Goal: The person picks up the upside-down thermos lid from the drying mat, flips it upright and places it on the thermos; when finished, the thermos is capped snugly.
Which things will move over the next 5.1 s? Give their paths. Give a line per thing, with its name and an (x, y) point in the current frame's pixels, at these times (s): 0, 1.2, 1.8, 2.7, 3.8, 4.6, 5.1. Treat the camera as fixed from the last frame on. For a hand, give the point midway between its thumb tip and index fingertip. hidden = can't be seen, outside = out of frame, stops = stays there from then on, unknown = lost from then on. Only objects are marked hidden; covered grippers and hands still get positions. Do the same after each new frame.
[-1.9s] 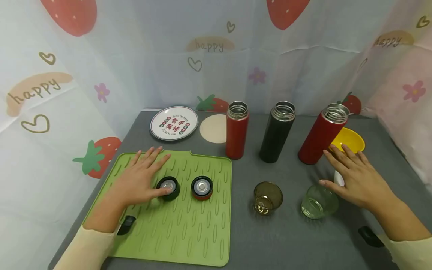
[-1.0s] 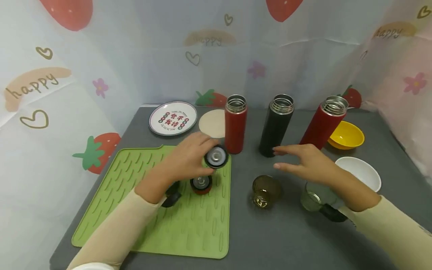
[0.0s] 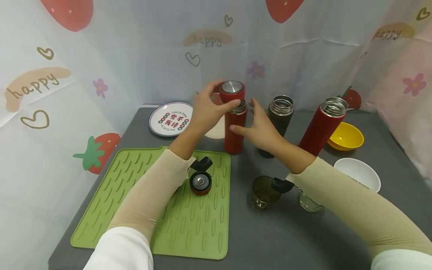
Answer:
red thermos lid with steel top: (232, 91) (236, 99) (235, 99) (235, 101) (234, 101) stops
left hand: (230, 94) (231, 100) (231, 101) (219, 100) (221, 98) (232, 102) (230, 99)
right hand: (238, 112) (232, 118) stops

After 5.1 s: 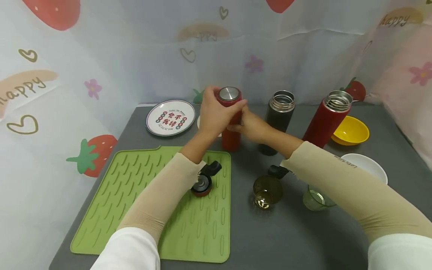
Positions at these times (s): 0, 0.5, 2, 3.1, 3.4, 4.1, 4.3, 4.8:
black thermos lid: hidden hidden (174, 168) (283, 87) (284, 92) (284, 97) stops
left hand: (228, 97) (228, 96) (183, 163) (278, 91) (279, 97) (271, 93) (279, 96) (277, 91)
right hand: (228, 116) (229, 116) (244, 136) (276, 112) (270, 118) stops

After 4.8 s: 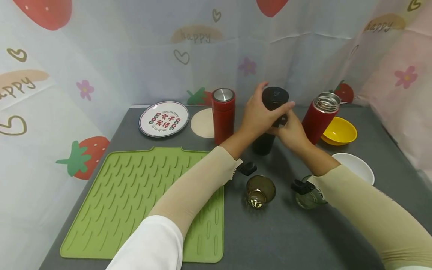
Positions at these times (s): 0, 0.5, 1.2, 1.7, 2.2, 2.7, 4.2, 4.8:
red thermos lid with steel top: (197, 190) (197, 190) (197, 190) (197, 190) (197, 190) (205, 173) (336, 94) (329, 97)
left hand: (269, 92) (267, 97) (267, 98) (266, 100) (203, 165) (205, 170) (325, 96) (307, 95)
right hand: (264, 118) (264, 119) (262, 119) (259, 117) (259, 116) (273, 120) (307, 119) (307, 119)

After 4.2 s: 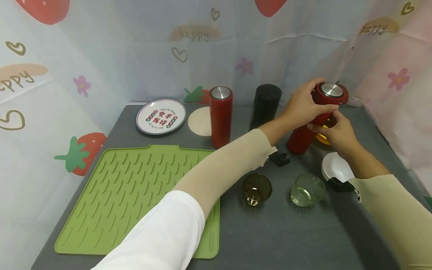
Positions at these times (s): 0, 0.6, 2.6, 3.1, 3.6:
left hand: (320, 96) (303, 95) (316, 101) (316, 100) (316, 95)

